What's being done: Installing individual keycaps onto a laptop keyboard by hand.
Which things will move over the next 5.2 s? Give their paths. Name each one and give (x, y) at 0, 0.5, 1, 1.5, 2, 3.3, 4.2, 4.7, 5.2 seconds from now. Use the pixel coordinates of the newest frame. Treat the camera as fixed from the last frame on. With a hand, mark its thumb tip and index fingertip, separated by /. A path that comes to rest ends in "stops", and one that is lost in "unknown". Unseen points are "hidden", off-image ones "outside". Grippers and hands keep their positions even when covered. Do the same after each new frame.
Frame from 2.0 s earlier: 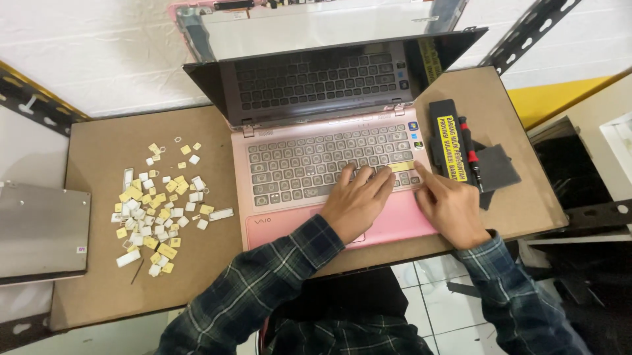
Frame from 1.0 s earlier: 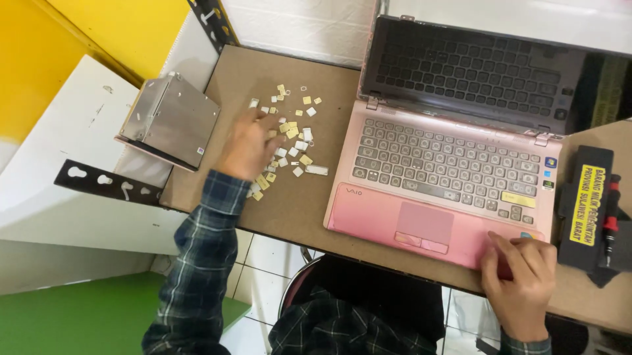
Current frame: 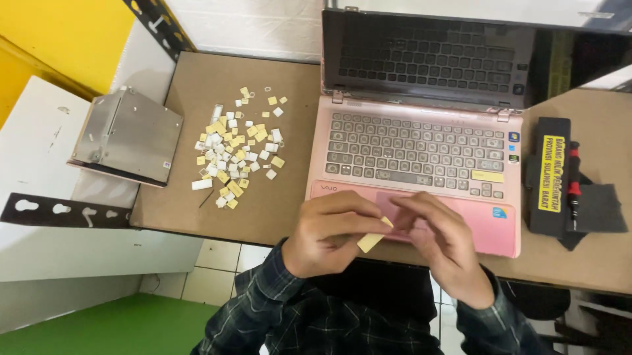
wide yellow Shift keycap: (373, 238) (387, 214) (350, 156) (343, 156) stops
left hand: (372, 220)/(388, 229) (383, 224)/(391, 188) (342, 147)/(340, 141) (335, 159)/(338, 151) (330, 163)/(339, 151) (331, 167)/(335, 161) (331, 170)/(338, 160) (339, 180)/(338, 158) (336, 182)/(337, 157)
right hand: (413, 230)/(391, 201) (399, 213)/(393, 201) (366, 160)/(360, 145) (385, 156)/(381, 144) (375, 168)/(372, 158) (358, 183)/(353, 168) (358, 180)/(349, 164) (362, 181)/(351, 164) (358, 185)/(347, 165)

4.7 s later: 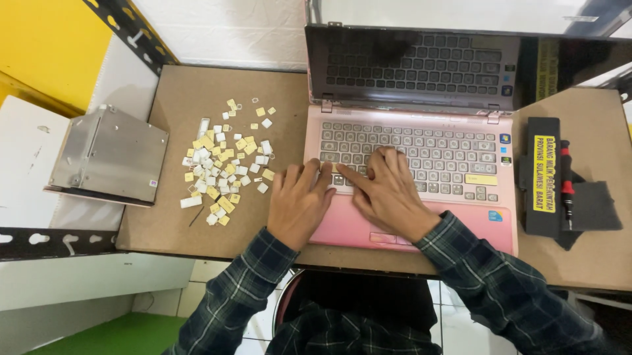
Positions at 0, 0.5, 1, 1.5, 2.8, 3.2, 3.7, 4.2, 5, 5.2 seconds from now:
left hand: (332, 189)/(330, 167) (329, 192)/(329, 166) (324, 192)/(327, 167) (327, 197)/(326, 166) (328, 203)/(329, 167) (345, 200)/(337, 170) (352, 205)/(339, 172) (347, 203)/(333, 171) stops
right hand: (355, 189)/(343, 172) (351, 194)/(339, 173) (350, 194)/(341, 172) (356, 193)/(344, 173) (356, 191)/(343, 173) (359, 185)/(348, 160) (355, 186)/(346, 169) (363, 187)/(352, 169) (467, 213)/(482, 171) (466, 215)/(486, 170)

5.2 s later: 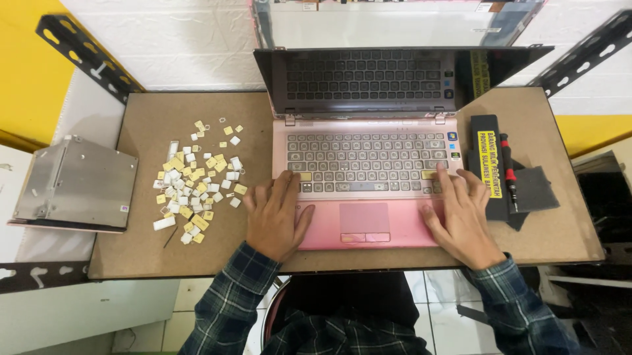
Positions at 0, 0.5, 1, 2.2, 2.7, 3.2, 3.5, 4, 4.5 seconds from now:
black laptop screen panel: (373, 81) (373, 81) (373, 81) (373, 81) (373, 81) (373, 81) (373, 81) (373, 81) (380, 54)
left hand: (314, 205)/(298, 177) (320, 210)/(303, 180) (307, 200)/(292, 171) (288, 195)/(279, 175) (296, 198)/(290, 181) (301, 198)/(290, 180) (303, 199)/(292, 180) (272, 104)/(253, 74) (279, 75)/(285, 87)
right hand: (424, 209)/(437, 166) (423, 209)/(432, 170) (414, 218)/(413, 183) (297, 211)/(293, 184) (312, 201)/(304, 180) (304, 209)/(296, 181) (311, 209)/(300, 181) (503, 85)/(518, 72) (469, 75)/(449, 70)

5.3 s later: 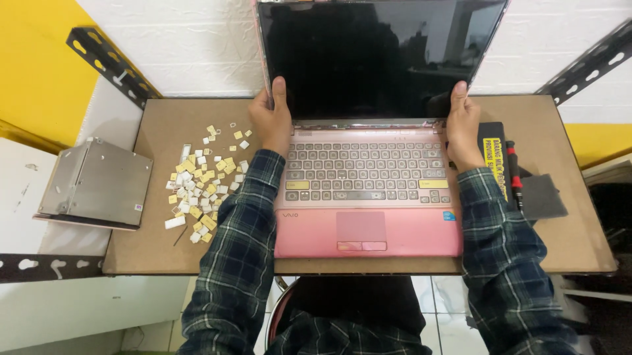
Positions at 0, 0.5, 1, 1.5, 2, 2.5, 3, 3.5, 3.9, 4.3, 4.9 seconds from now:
black laptop screen panel: (373, 59) (372, 59) (372, 59) (372, 60) (374, 63) (375, 71) (376, 72) stops
small yellow Tab keycap: (211, 130) (211, 130) (211, 130) (211, 130) (211, 130) (211, 130) (211, 130) (211, 130) (211, 130) (219, 124) (229, 115)
left hand: (279, 80)/(284, 105) (280, 77)/(285, 105) (280, 78)/(282, 107) (279, 79)/(279, 107) (281, 78)/(287, 74) (232, 100)/(233, 93) (224, 171)/(222, 162) (251, 157)/(252, 154) (287, 190)/(295, 175) (225, 131)/(235, 115) (221, 119)/(235, 111)
right hand: (463, 90)/(445, 104) (462, 88)/(443, 105) (461, 84)/(462, 113) (462, 84)/(461, 113) (465, 88)/(443, 100) (467, 88)/(444, 93) (467, 87)/(444, 93) (467, 88)/(440, 92) (465, 87)/(442, 100) (466, 88)/(441, 93) (467, 88)/(443, 95)

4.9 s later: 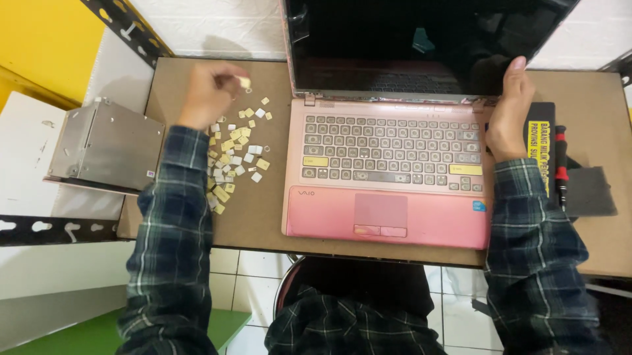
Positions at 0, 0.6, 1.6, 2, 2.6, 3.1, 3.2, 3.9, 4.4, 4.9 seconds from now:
small yellow Tab keycap: (244, 82) (263, 97) (314, 139) (317, 140) (318, 139) (315, 139) stops
left hand: (235, 86)/(250, 77) (256, 100)/(262, 90) (306, 135)/(311, 136) (311, 150)/(317, 140) (302, 151)/(310, 145) (298, 163)/(314, 144) (301, 163)/(314, 142) (305, 163)/(316, 138) (196, 131)/(192, 115) (249, 142)/(243, 121)
right hand: (523, 61)/(489, 69) (524, 60)/(491, 62) (522, 63)/(494, 65) (522, 64)/(500, 62) (524, 65)/(503, 63) (522, 63)/(492, 62) (522, 64)/(493, 62) (523, 63)/(498, 61) (522, 60)/(503, 87) (522, 61)/(493, 78)

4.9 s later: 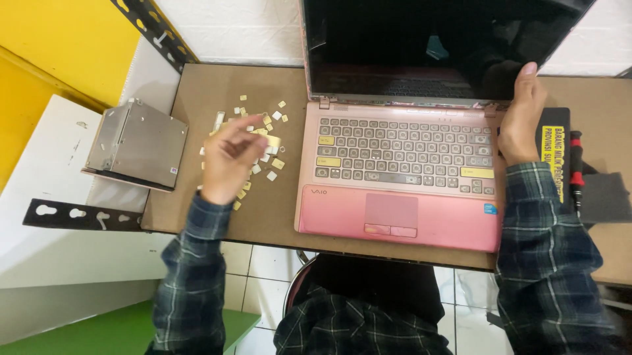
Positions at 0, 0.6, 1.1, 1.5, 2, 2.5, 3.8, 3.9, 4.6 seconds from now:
medium yellow keycap: (272, 141) (323, 155) (225, 130) (225, 130) (225, 130) (225, 130) hidden hidden hidden
long yellow spacebar keycap: (218, 121) (218, 121) (218, 121) (216, 123) (220, 120) (212, 127) (229, 132) stops
wide yellow keycap with white underside: (208, 187) (208, 187) (208, 187) (208, 187) (208, 187) (208, 187) (208, 187) (207, 186) (243, 170)
left hand: (268, 141)/(263, 121) (318, 163)/(323, 149) (210, 153)/(222, 147) (216, 133)/(213, 128) (221, 124)/(217, 124) (208, 120)/(211, 115) (210, 175)/(205, 173) (209, 191)/(206, 182) (240, 180)/(242, 165)
right hand: (534, 67)/(505, 83) (532, 69)/(503, 74) (535, 70)/(513, 75) (535, 69)/(517, 69) (534, 68)/(504, 79) (535, 69)/(519, 68) (533, 69)/(523, 96) (535, 68)/(525, 95) (534, 70)/(510, 80)

